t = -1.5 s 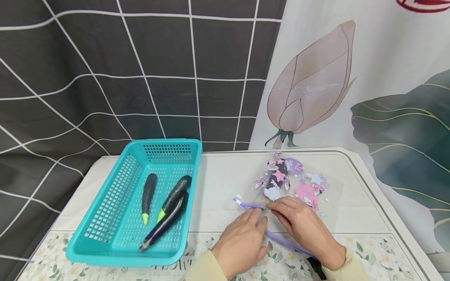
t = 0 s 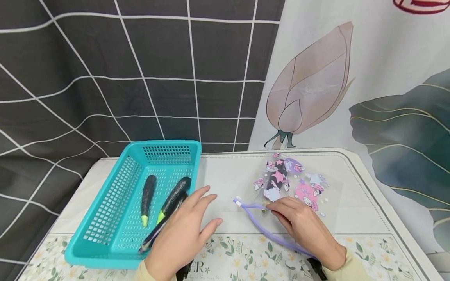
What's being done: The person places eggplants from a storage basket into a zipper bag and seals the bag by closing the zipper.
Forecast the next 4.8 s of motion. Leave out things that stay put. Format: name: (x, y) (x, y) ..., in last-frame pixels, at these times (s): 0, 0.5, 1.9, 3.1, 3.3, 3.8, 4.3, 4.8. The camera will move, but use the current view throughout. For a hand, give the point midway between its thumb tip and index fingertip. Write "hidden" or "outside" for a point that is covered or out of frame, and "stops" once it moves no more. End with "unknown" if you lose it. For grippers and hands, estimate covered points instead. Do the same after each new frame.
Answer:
long glossy purple eggplant: (161, 227) (161, 227) (161, 227) (161, 227) (161, 227) (161, 227) (161, 227) (169, 221)
left hand: (221, 209) (205, 201) (174, 200) (162, 220) (162, 222) (160, 227) unknown

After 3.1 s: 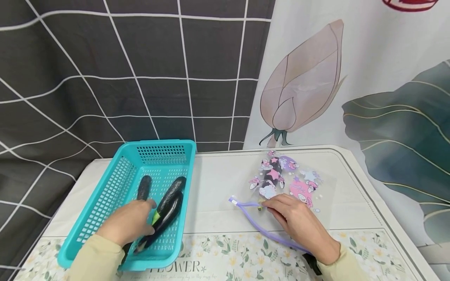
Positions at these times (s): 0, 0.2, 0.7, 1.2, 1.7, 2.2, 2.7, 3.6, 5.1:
long glossy purple eggplant: (163, 223) (163, 223) (163, 223) (163, 223) (163, 221) (162, 221) (160, 221) (156, 220) (148, 219)

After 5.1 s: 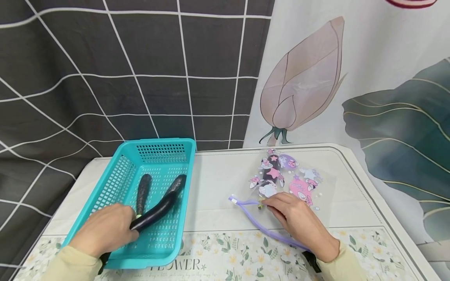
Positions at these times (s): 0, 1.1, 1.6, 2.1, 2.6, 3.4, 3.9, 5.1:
long glossy purple eggplant: (148, 218) (146, 215) (146, 214) (148, 214) (152, 214) (164, 219) (172, 222) (193, 231)
left hand: (134, 234) (131, 234) (130, 234) (132, 233) (138, 233) (150, 239) (158, 243) (177, 251)

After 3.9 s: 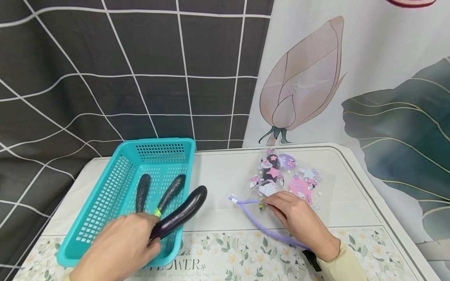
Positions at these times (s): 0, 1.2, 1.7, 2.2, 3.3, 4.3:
long glossy purple eggplant: (172, 222) (192, 231) (200, 234) (211, 239) (229, 242) (239, 240)
left hand: (157, 243) (176, 251) (184, 256) (191, 262) (210, 264) (222, 260)

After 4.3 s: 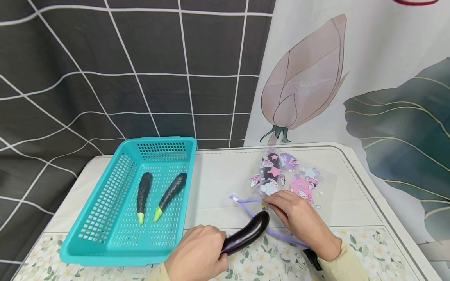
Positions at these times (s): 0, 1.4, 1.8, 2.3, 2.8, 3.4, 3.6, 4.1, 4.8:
long glossy purple eggplant: (240, 239) (249, 239) (252, 239) (254, 237) (256, 233) (257, 232) (257, 231) (258, 228) (260, 223)
left hand: (223, 258) (235, 256) (237, 255) (241, 253) (246, 250) (250, 246) (251, 244) (253, 239) (252, 237)

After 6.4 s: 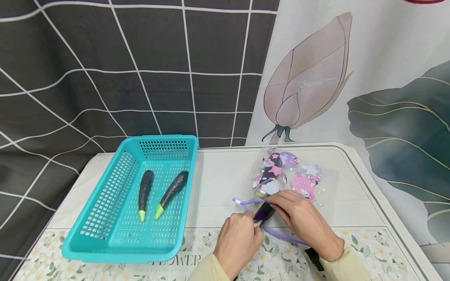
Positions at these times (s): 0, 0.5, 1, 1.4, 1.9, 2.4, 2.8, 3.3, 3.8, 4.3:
long glossy purple eggplant: (267, 209) (269, 204) (271, 201) (273, 199) (275, 197) (278, 195) (280, 194) (281, 192) stops
left hand: (257, 229) (259, 226) (260, 222) (262, 220) (262, 221) (266, 220) (266, 219) (267, 216) stops

